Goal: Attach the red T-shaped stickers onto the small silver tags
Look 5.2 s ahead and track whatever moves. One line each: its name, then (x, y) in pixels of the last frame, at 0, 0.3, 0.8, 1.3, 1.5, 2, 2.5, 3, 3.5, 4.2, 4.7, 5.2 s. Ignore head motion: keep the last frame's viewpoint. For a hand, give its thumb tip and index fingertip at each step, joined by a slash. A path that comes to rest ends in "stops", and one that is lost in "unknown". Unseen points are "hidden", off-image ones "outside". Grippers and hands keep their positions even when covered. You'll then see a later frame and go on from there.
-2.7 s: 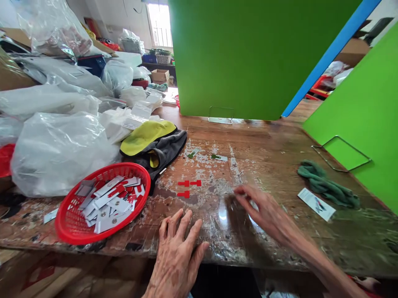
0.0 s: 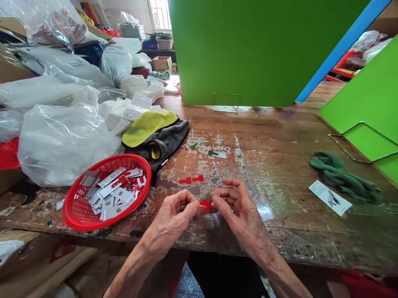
red T-shaped sticker: (205, 204) (218, 200) (244, 203) (243, 228) (248, 239) (247, 239) (235, 241) (231, 242) (228, 242) (226, 242) (228, 241) (224, 244)
small silver tag: (197, 144) (197, 144) (204, 151) (215, 163) (214, 206) (221, 227) (223, 235) (221, 237) (220, 238) (218, 238) (217, 238) (213, 241)
left hand: (203, 201)/(196, 213) (218, 195)/(213, 208) (205, 144)/(198, 140) (222, 172)/(222, 175) (224, 205)/(216, 213) (231, 226)/(224, 227) (234, 237)/(225, 226) (232, 242)/(226, 231) (232, 242)/(224, 232) (229, 242)/(222, 234) (225, 240)/(220, 235) (220, 238)/(214, 234)
right hand: (211, 199)/(218, 187) (221, 195)/(220, 205) (250, 202)/(246, 207) (253, 230)/(248, 212) (254, 232)/(251, 237) (252, 239)/(254, 246) (244, 242)/(242, 251) (238, 243)/(238, 252) (236, 242)/(238, 251) (234, 242)/(234, 251) (235, 245)/(230, 248) (233, 240)/(242, 227)

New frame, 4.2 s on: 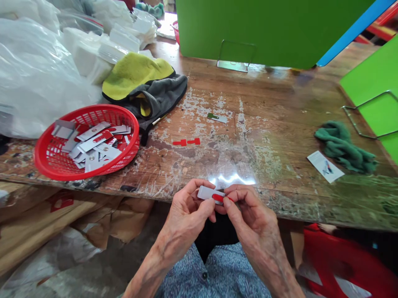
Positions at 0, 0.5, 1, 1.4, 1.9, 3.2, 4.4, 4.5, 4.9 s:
red T-shaped sticker: (194, 142) (194, 142) (194, 142) (194, 142) (194, 142) (194, 142) (197, 145) (198, 147) (197, 152)
small silver tag: (210, 195) (209, 194) (205, 197) (203, 197) (200, 196) hidden hidden hidden hidden
clear plastic backing sheet: (221, 166) (221, 166) (221, 166) (221, 166) (221, 166) (221, 166) (232, 169) stops
left hand: (221, 197)/(215, 191) (218, 196)/(213, 192) (213, 194)/(207, 191) (211, 194)/(204, 191) (208, 195)/(202, 193) (163, 155)/(166, 150) (201, 133)/(192, 143) (203, 135)/(192, 144) (199, 134)/(195, 139)
right hand: (226, 198)/(225, 206) (227, 200)/(221, 203) (225, 197)/(235, 186) (221, 198)/(232, 187) (219, 197)/(227, 186) (214, 160)/(207, 163) (206, 141)/(201, 148) (206, 142)/(201, 149) (207, 152)/(202, 162)

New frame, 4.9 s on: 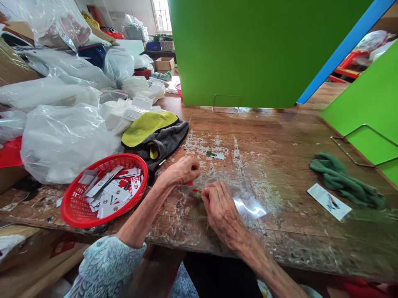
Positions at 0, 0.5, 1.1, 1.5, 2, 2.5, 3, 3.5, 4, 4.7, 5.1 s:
red T-shaped sticker: (197, 191) (214, 206) (226, 196) (249, 206) (249, 217) (231, 231) (226, 233) (223, 233) stops
small silver tag: (216, 155) (216, 155) (216, 155) (216, 155) (214, 191) (219, 224) (216, 229) (214, 229) (213, 229) stops
left hand: (199, 172)/(196, 177) (215, 201)/(206, 212) (207, 170)/(208, 173) (217, 158)/(215, 153) (226, 185)/(217, 189) (229, 228)/(219, 214) (227, 234)/(218, 223) (227, 234)/(217, 223) (224, 235)/(216, 223) (222, 233)/(215, 224) (221, 229)/(212, 225)
right hand: (207, 192)/(202, 201) (216, 199)/(217, 203) (231, 196)/(231, 207) (255, 207)/(252, 216) (259, 215)/(255, 225) (239, 235)/(235, 244) (234, 238)/(231, 245) (231, 236)/(229, 241) (230, 236)/(227, 242) stops

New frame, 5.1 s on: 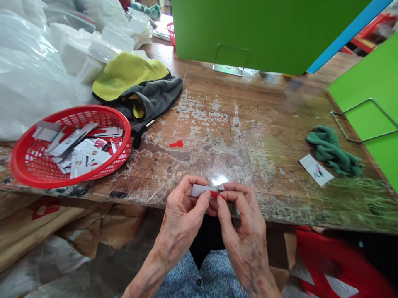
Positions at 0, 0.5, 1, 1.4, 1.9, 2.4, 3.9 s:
red T-shaped sticker: (215, 195) (218, 194) (212, 198) (210, 201) (208, 203) (204, 200) hidden
small silver tag: (205, 190) (205, 192) (200, 195) (199, 198) (198, 199) (194, 199) hidden
left hand: (215, 191)/(206, 188) (209, 194)/(210, 191) (208, 196)/(203, 191) (207, 195)/(200, 191) (206, 198)/(198, 194) (202, 197)/(193, 194) unknown
right hand: (223, 199)/(218, 202) (221, 196)/(218, 201) (218, 196)/(218, 208) (217, 196)/(218, 210) (214, 197)/(215, 210) (211, 194)/(219, 196) (345, 223)/(328, 221)

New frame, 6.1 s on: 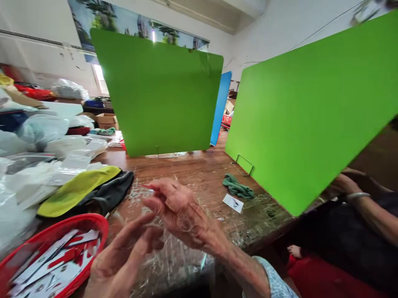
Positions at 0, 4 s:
left hand: (144, 237)/(141, 221) outside

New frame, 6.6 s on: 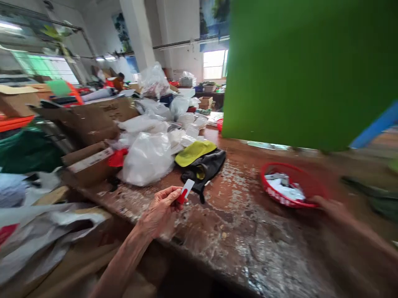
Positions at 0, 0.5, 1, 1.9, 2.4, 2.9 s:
red plastic basket of tags: hidden (281, 185) (305, 171) stops
yellow and gray cloth: (200, 163) (200, 163) (203, 158) (253, 197) (257, 213) hidden
left hand: (184, 191)/(183, 196) (255, 175)/(256, 180) (204, 168)/(199, 171) (192, 165)/(202, 161) (156, 149)/(151, 148) unknown

